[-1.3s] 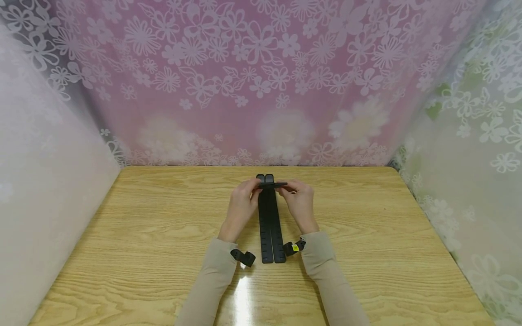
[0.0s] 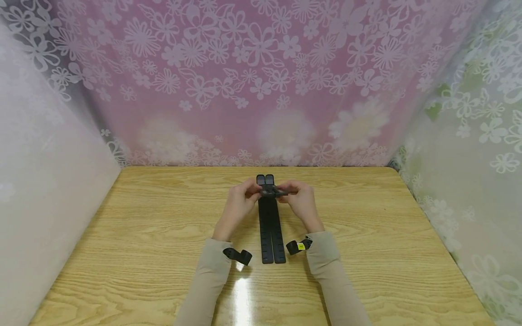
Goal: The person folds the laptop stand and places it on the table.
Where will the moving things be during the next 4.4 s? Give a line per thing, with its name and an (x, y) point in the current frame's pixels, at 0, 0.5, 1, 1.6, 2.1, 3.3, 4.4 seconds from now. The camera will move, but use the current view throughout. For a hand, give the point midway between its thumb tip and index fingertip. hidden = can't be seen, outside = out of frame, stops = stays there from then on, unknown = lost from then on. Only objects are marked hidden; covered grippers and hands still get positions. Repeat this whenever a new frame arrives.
left hand: (267, 192) (266, 198) (265, 202) (266, 207) (267, 209) (270, 213) (271, 212)
right hand: (283, 190) (284, 194) (284, 195) (281, 200) (282, 200) (281, 212) (283, 215)

